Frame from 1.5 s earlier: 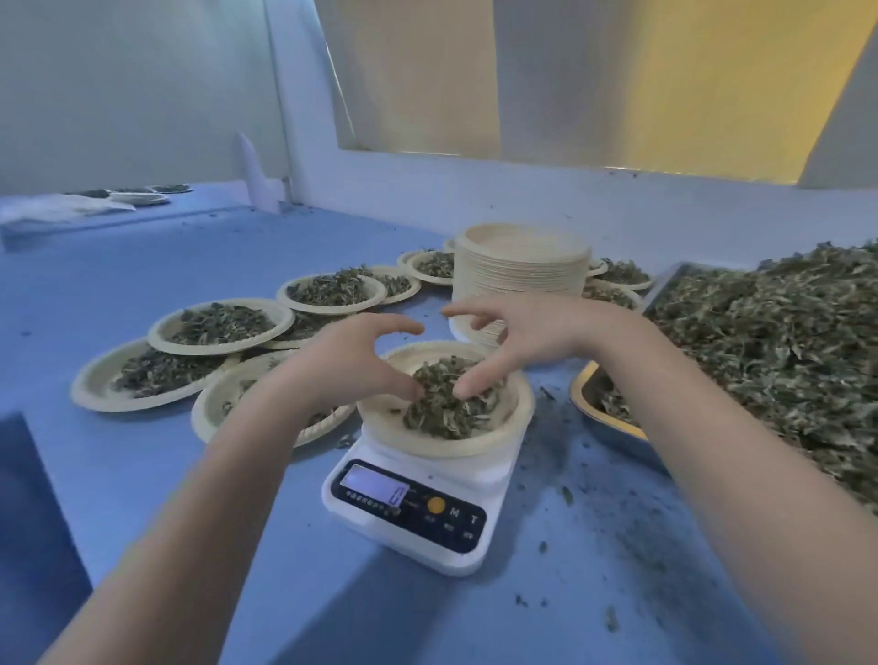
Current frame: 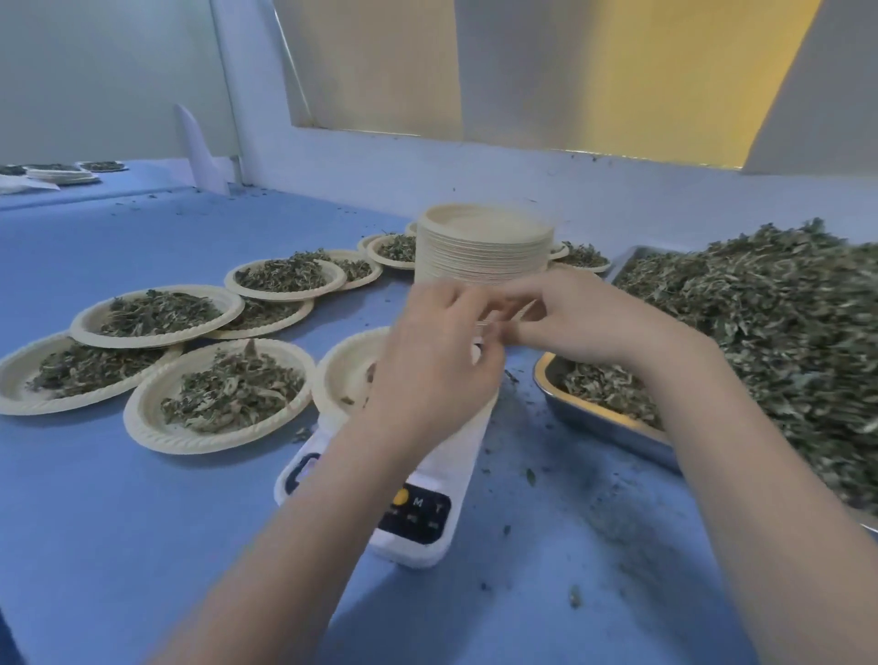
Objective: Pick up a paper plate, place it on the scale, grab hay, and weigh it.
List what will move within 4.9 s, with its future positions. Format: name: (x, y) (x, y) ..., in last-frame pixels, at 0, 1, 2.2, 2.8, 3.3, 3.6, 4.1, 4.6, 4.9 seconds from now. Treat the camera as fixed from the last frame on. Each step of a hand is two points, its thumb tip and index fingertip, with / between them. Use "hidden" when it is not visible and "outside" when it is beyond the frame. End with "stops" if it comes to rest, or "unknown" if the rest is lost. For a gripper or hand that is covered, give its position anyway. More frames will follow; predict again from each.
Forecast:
small tuft of hay: hidden (601, 351) (419, 360) hidden hidden hidden hidden hidden hidden
pinch of hay: hidden hidden hidden hidden hidden hidden hidden (414, 352) (427, 310)
left hand: (483, 328)/(495, 301) (607, 375)/(585, 339) (307, 336)/(344, 312) (320, 351)/(345, 330) stops
right hand: (483, 331)/(460, 319) (593, 357)/(584, 349) (413, 280)/(420, 305) (409, 304)/(410, 314) (372, 374)/(368, 361) (405, 279)/(399, 275) (407, 319)/(404, 317) (381, 376)/(378, 356) (400, 305)/(398, 284)

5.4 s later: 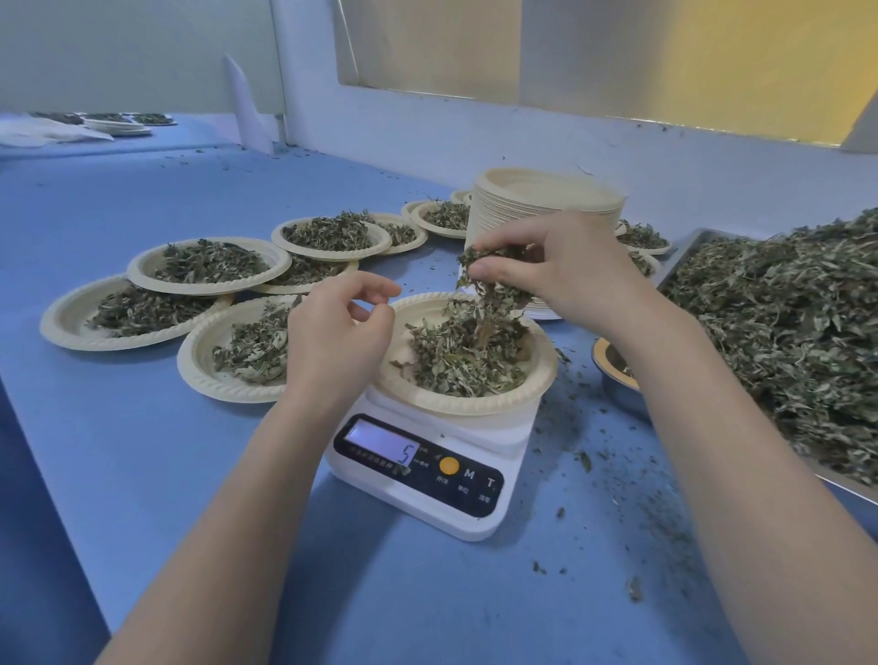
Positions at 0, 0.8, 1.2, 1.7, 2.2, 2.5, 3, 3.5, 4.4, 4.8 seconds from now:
pinch of hay: (494, 274) (488, 262) (484, 266) (479, 271) (478, 277) (476, 282) (472, 288) (472, 320) stops
right hand: (465, 268)/(460, 245) (462, 258)/(456, 240) (475, 287)/(476, 267) (471, 273)/(468, 256) (475, 281)/(466, 267) (472, 286)/(463, 272) (468, 289)/(459, 274) (472, 274)/(468, 262) (463, 283)/(459, 267) (459, 308)/(455, 290)

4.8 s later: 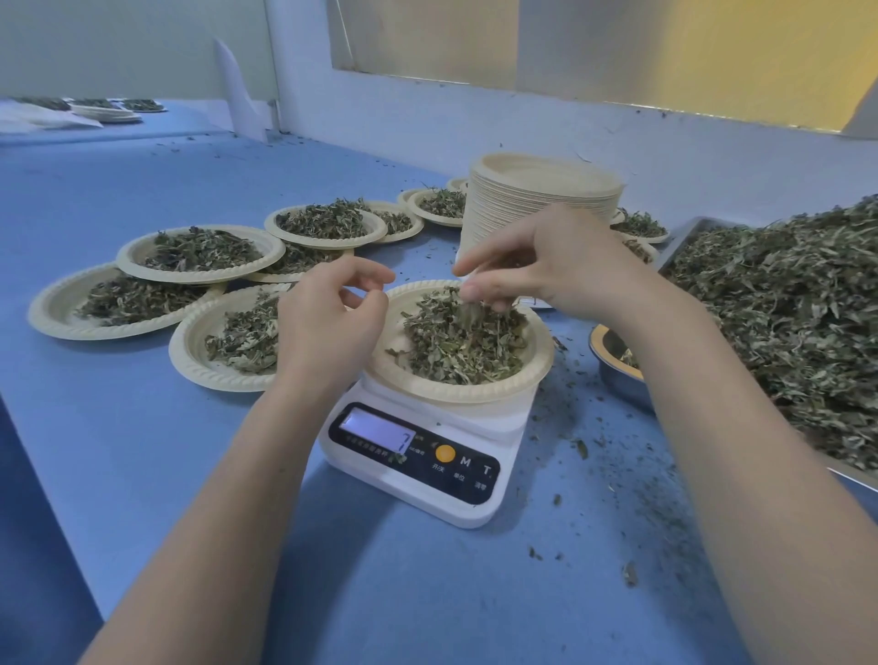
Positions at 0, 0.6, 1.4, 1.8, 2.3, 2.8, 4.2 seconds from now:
paper plate with hay: (460, 341) (460, 341) (460, 341) (460, 341) (449, 328) (381, 236) (399, 283)
left hand: (370, 290)/(397, 276) (516, 250)/(532, 234) (651, 310)/(634, 281) (385, 263)/(392, 252) (349, 300)/(358, 273) (301, 236)/(307, 233) (334, 270)/(328, 289)
right hand: (454, 294)/(451, 277) (526, 255)/(520, 252) (632, 289)/(642, 327) (458, 352)/(451, 255) (501, 403)/(496, 257) (436, 267)/(454, 183) (441, 318)/(453, 283)

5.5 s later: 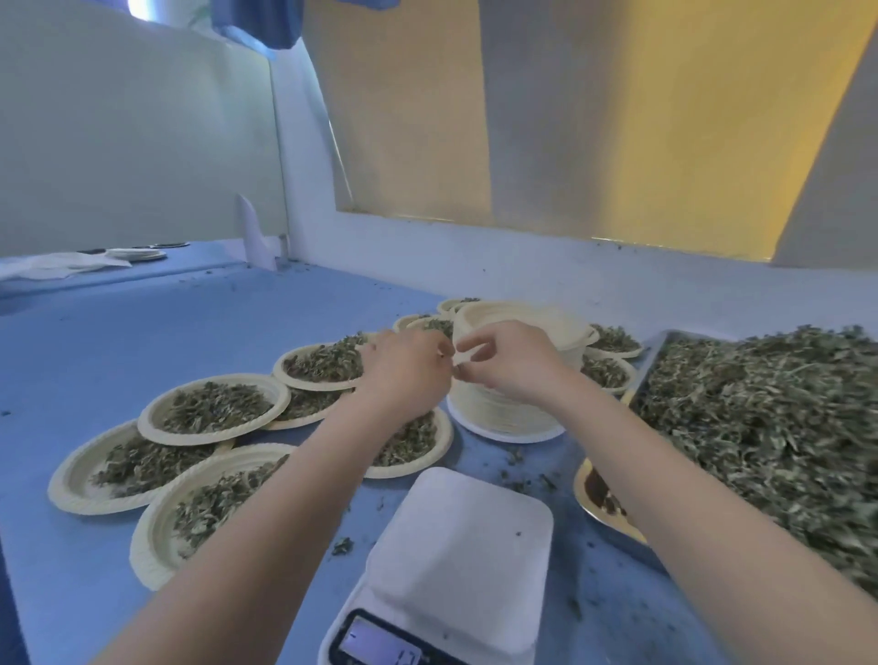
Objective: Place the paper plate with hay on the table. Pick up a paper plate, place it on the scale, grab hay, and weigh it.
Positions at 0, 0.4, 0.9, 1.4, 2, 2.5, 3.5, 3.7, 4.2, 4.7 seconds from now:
paper plate: hidden (516, 320) (519, 324) (527, 313) (495, 459) (496, 421) (496, 380) (487, 398) (495, 460) (459, 518)
empty paper plate: (524, 321) (524, 321) (517, 322) (523, 307) (490, 444) (511, 355) (516, 310) (513, 315) (517, 329) (517, 329)
left hand: (439, 347)/(453, 343) (473, 325)/(452, 312) (456, 315)/(461, 309) (439, 298)/(449, 285) (411, 443)/(420, 442) (417, 381)/(422, 398) (418, 369)/(411, 375) (411, 383)/(401, 389) (416, 440)/(413, 443) (382, 484)/(374, 508)
right hand: (449, 369)/(450, 350) (541, 333)/(561, 339) (576, 324)/(573, 317) (597, 315)/(596, 317) (582, 421)/(585, 450) (590, 376)/(592, 406) (594, 323)/(593, 320) (590, 318)/(587, 322) (545, 418)/(544, 428) (529, 486)/(531, 486)

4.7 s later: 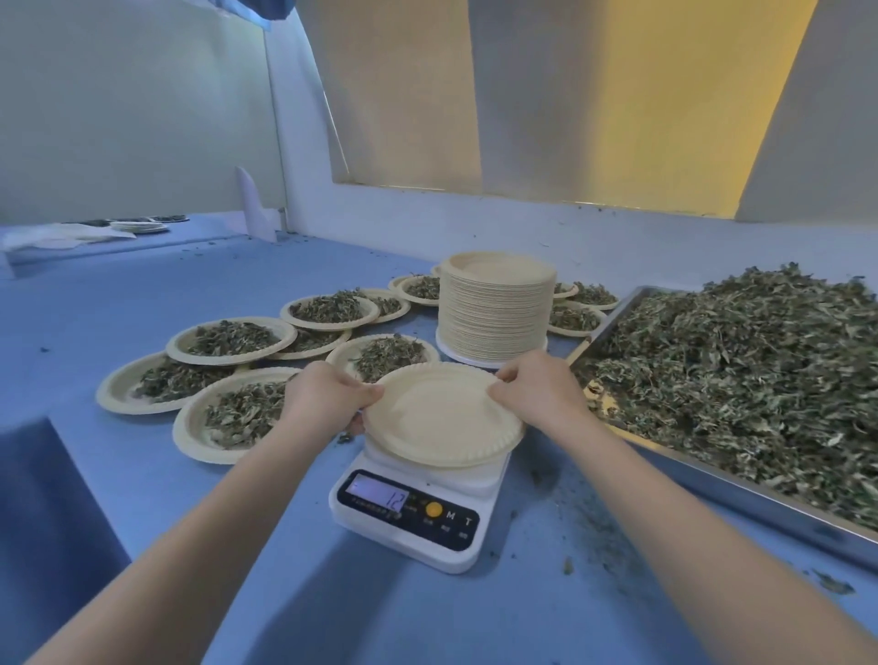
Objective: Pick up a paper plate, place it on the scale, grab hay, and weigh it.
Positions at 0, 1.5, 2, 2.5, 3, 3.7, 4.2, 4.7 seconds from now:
handful of hay: hidden (681, 410) (668, 411) (675, 427) (635, 341) (456, 417) stops
left hand: (379, 385)/(373, 404) (632, 430)/(622, 416) (639, 440)/(614, 396) (650, 455)/(641, 400) (607, 371)/(611, 341) (432, 382)/(423, 351) (429, 364)/(438, 350) (408, 375)/(418, 357)
right hand: (503, 389)/(505, 394) (689, 453)/(699, 398) (676, 449)/(660, 376) (678, 467)/(649, 409) (615, 372)/(607, 328) (440, 374)/(442, 340) (430, 369)/(430, 350) (440, 366)/(442, 348)

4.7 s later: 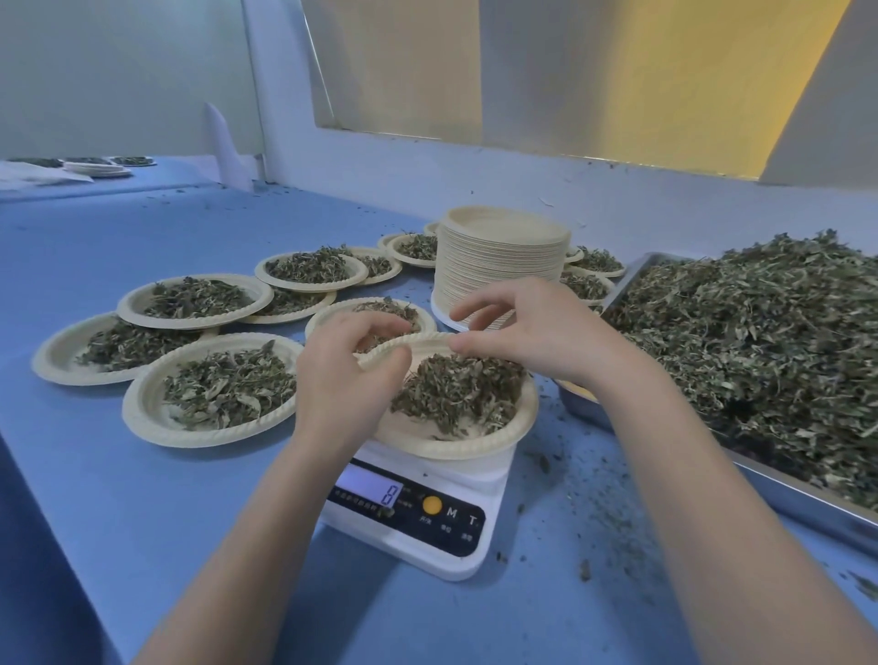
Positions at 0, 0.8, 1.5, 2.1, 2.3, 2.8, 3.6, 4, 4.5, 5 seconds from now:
paper plate: (450, 398) (450, 398) (450, 398) (450, 398) (450, 398) (450, 398) (444, 394) (363, 325) (293, 330) (306, 332)
handful of hay: (457, 392) (457, 392) (457, 392) (457, 392) (457, 392) (457, 392) (444, 393) (367, 324) (299, 331) (311, 332)
small clump of hay: hidden (462, 336) (466, 316) (564, 292) (628, 326) hidden hidden hidden hidden hidden
left hand: (402, 347)/(414, 327) (369, 350)/(381, 334) (380, 354)/(394, 340) (534, 318)/(538, 279) (580, 321)/(586, 292) (404, 301)/(421, 293) (360, 363)/(369, 347) (285, 324)/(284, 313) (238, 329)/(230, 350) (238, 332)/(223, 339)
right hand: (441, 339)/(443, 317) (446, 319)/(437, 315) (451, 288)/(446, 285) (553, 258)/(550, 254) (608, 292)/(600, 284) (455, 360)/(451, 320) (512, 471)/(467, 357) (446, 364)/(442, 289) (373, 338)/(351, 324) (402, 327)/(368, 313)

